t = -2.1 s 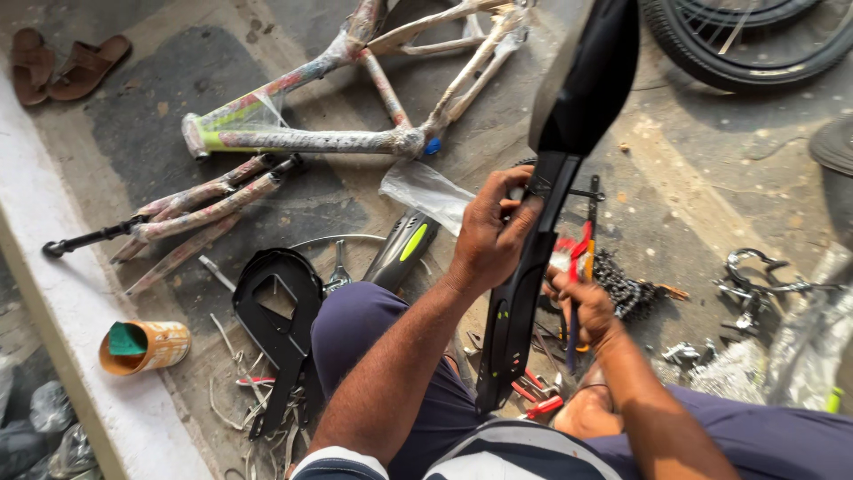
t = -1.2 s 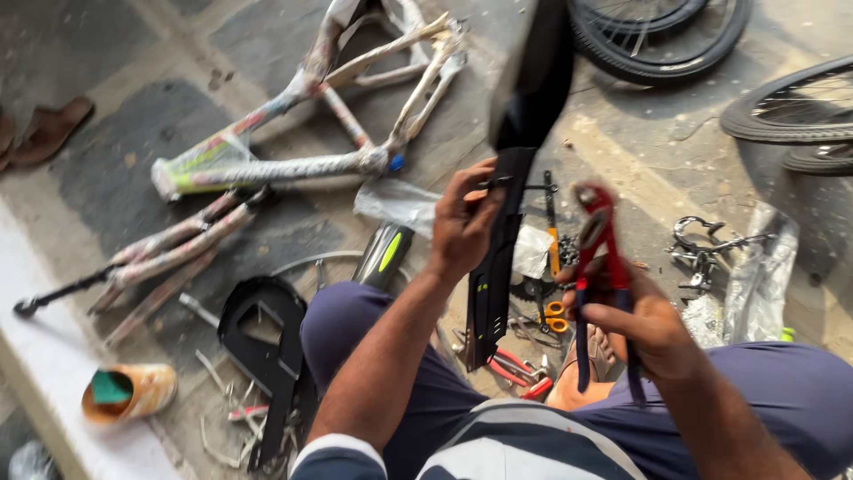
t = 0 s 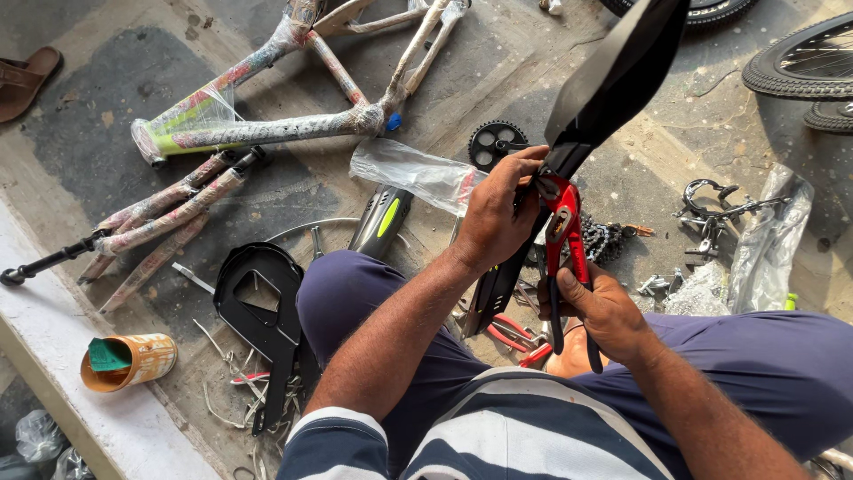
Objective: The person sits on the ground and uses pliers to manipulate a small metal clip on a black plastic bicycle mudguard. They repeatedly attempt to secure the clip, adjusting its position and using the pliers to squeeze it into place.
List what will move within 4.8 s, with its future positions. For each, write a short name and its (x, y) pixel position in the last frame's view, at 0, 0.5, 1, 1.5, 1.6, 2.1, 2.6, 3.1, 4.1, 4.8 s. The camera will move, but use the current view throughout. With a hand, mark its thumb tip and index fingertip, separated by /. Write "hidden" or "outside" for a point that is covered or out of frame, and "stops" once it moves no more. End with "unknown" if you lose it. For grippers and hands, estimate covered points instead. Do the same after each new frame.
black plastic mudguard: (565, 160) (564, 156) (548, 158) (583, 178) (585, 181) (602, 183) (604, 187) (597, 188) (598, 175) (623, 178)
red and blue groove-joint pliers: (566, 260) (557, 250) (538, 233) (522, 232) (523, 233) (531, 245) (528, 244) (526, 241) (530, 223) (541, 231)
red-handled combination pliers: (504, 329) (504, 329) (504, 329) (504, 329) (504, 329) (504, 329) (504, 329) (504, 329) hidden (647, 267)
left hand: (532, 196)/(544, 164) (528, 192)/(527, 151) (567, 262)/(546, 236) (545, 226)/(534, 231) (548, 230)/(540, 238) (556, 240)/(552, 261) (555, 246)/(541, 261) (550, 245)/(543, 245) (556, 245)/(529, 239) (574, 250)/(547, 245)
right hand: (566, 273)/(545, 275) (534, 272)/(529, 266) (521, 275)/(524, 246) (535, 287)/(547, 253) (568, 260)/(581, 238) (608, 189)/(605, 177) (615, 171)/(623, 160) (596, 194)/(596, 170) (477, 323)/(466, 305) (638, 305)/(632, 299)

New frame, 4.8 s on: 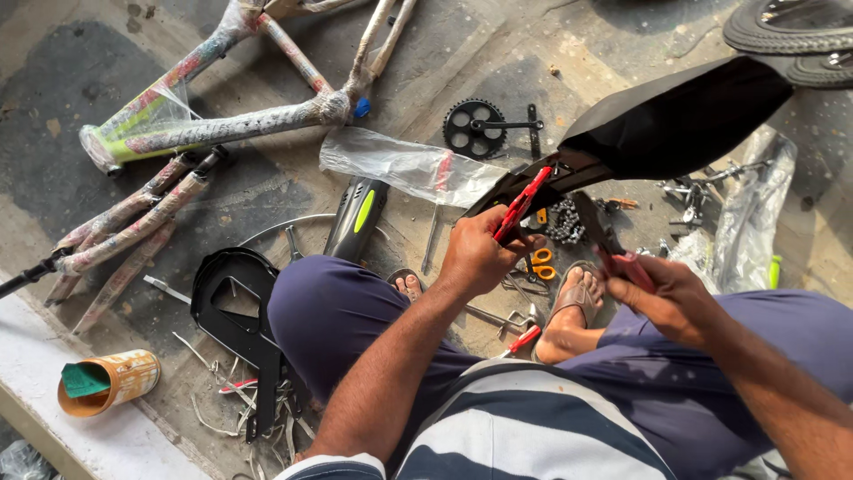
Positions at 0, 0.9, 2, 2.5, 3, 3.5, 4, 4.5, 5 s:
black plastic mudguard: (586, 163) (595, 181) (609, 210) (602, 221) (596, 196) (586, 165) (576, 172) (504, 170) (506, 147)
red and blue groove-joint pliers: (508, 224) (515, 240) (526, 252) (525, 257) (532, 255) (470, 241) (470, 272) stops
red-handled combination pliers: (616, 256) (632, 239) (648, 255) (652, 263) (641, 244) (621, 223) (614, 237) (580, 250) (543, 270)
left hand: (542, 242)/(515, 238) (546, 254)/(512, 244) (557, 278)/(535, 264) (559, 289)/(538, 280) (547, 260)/(542, 257) (468, 231)/(459, 232) (471, 205)/(458, 208) (497, 159)/(481, 151) (449, 155)/(453, 156)
right hand: (611, 288)/(605, 281) (637, 266)/(626, 267) (646, 265)/(645, 261) (660, 269)/(644, 254) (630, 260)/(639, 237) (602, 249)/(606, 246) (599, 261)/(599, 246) (572, 262)/(562, 255) (533, 288)/(523, 273)

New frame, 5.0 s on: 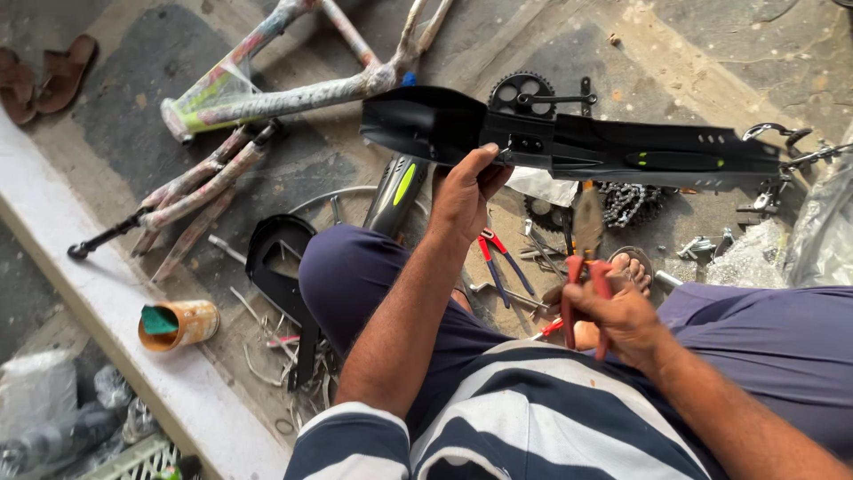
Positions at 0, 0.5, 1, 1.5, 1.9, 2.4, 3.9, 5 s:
black plastic mudguard: (553, 140) (568, 143) (565, 148) (564, 146) (563, 146) (556, 146) (572, 155) (558, 169)
red-handled combination pliers: (586, 273) (556, 248) (551, 242) (544, 247) (550, 244) (544, 249) stops
left hand: (491, 150)/(496, 151) (509, 158)/(510, 157) (511, 161)/(504, 158) (510, 163)/(506, 161) (507, 162)/(502, 162) (503, 163)/(499, 161) (517, 171)/(506, 164) (512, 173)/(508, 167)
right hand: (575, 291)/(568, 274) (550, 289)/(523, 259) (553, 284)/(523, 250) (545, 289)/(517, 262) (542, 285)/(524, 260) (550, 288)/(521, 265) (519, 302)/(501, 286) (524, 294)/(506, 282)

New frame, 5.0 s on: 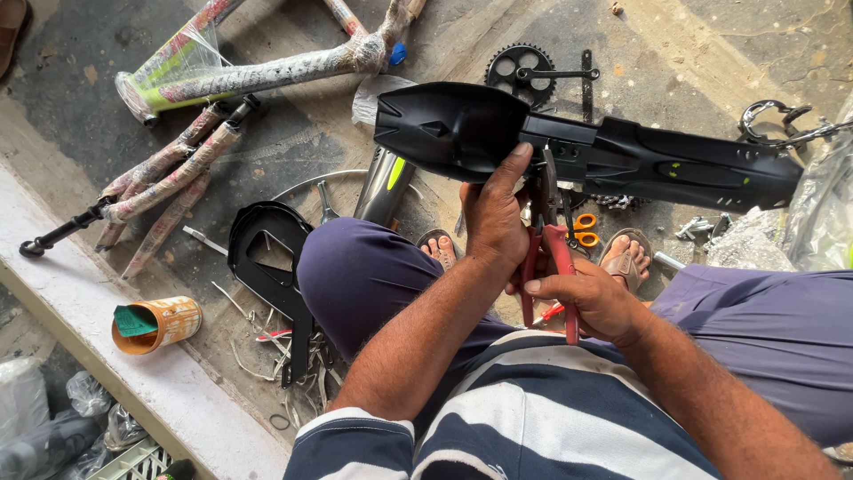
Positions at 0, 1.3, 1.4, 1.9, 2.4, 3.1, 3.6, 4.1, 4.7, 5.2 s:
black plastic mudguard: (573, 149) (569, 158) (560, 147) (556, 158) (560, 154) stops
left hand: (524, 152)/(516, 146) (502, 139)/(499, 140) (497, 133)/(494, 139) (515, 145)/(496, 141) (521, 147)/(502, 144) (523, 149)/(506, 146) (525, 152)/(506, 147) (532, 152)/(513, 144) (529, 146)/(516, 142) (541, 158)/(525, 150)
right hand: (533, 284)/(510, 269) (539, 283)/(508, 247) (540, 286)/(509, 252) (539, 278)/(507, 256) (532, 269)/(502, 243) (531, 278)/(509, 260) (549, 284)/(520, 252) (552, 279)/(523, 255) (545, 289)/(525, 276) (557, 276)/(529, 240)

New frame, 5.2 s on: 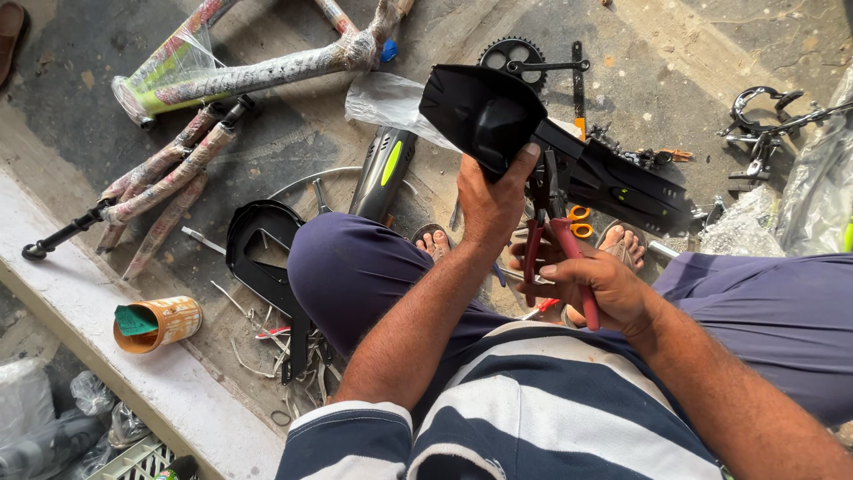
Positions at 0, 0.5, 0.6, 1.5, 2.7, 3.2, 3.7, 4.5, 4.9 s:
black plastic mudguard: (557, 147) (554, 147) (555, 147) (561, 148) (571, 149) (586, 140) (613, 146) (610, 146) (605, 146)
red-handled combination pliers: (550, 233) (545, 233) (546, 233) (540, 233) (547, 240) (556, 249) (593, 264) (605, 262) (582, 256)
left hand: (533, 148)/(517, 141) (528, 148)/(510, 140) (527, 148)/(509, 139) (525, 143)/(518, 138) (535, 150)/(525, 146) (567, 325)/(525, 250) (552, 315)/(521, 242) (544, 284)/(511, 236) (542, 278)/(508, 241)
right hand: (552, 268)/(524, 232) (549, 264)/(514, 236) (547, 266)/(515, 236) (525, 267)/(506, 246) (538, 275)/(520, 247) (512, 253)/(523, 221) (538, 221)/(531, 225) (522, 216)/(528, 228) (515, 219)/(527, 224)

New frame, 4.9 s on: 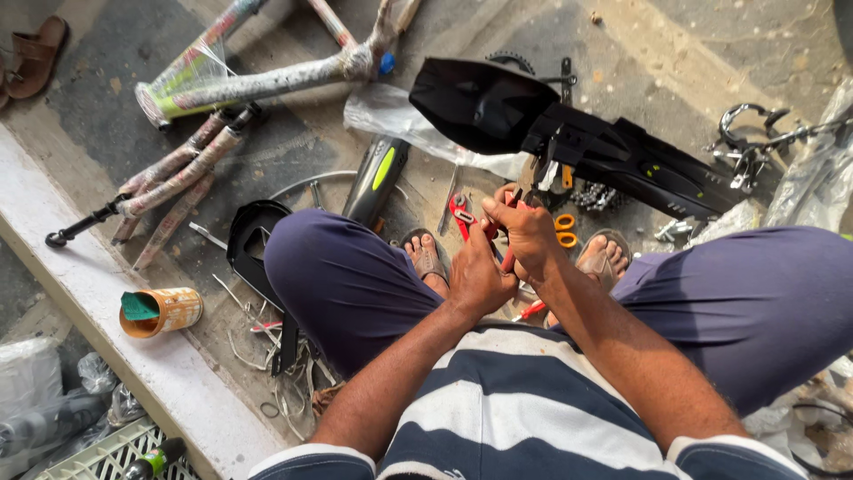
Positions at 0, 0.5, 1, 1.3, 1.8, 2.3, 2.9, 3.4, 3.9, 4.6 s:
black plastic mudguard: (570, 137) (523, 134) (510, 143) (500, 137) (481, 136) (510, 144) (504, 142) (524, 156) (443, 98) (689, 68)
red-handled combination pliers: (520, 217) (501, 231) (494, 224) (490, 230) (514, 290) stops
left hand: (517, 263)/(486, 228) (509, 153)/(487, 129) (477, 143)/(471, 139) (463, 136)/(462, 132) (454, 131)/(447, 118) (467, 130)/(457, 102) (499, 163)/(502, 126) (515, 174)/(520, 143) (447, 101)/(439, 90) (553, 190)/(551, 174)
right hand: (487, 203)/(498, 208) (487, 209)/(487, 201) (488, 213)/(470, 215) (476, 228)/(468, 226) (483, 233)/(493, 210) (516, 219)/(507, 185) (537, 166)/(520, 153) (555, 144)/(546, 137) (499, 225)/(544, 157) (656, 172)/(704, 146)

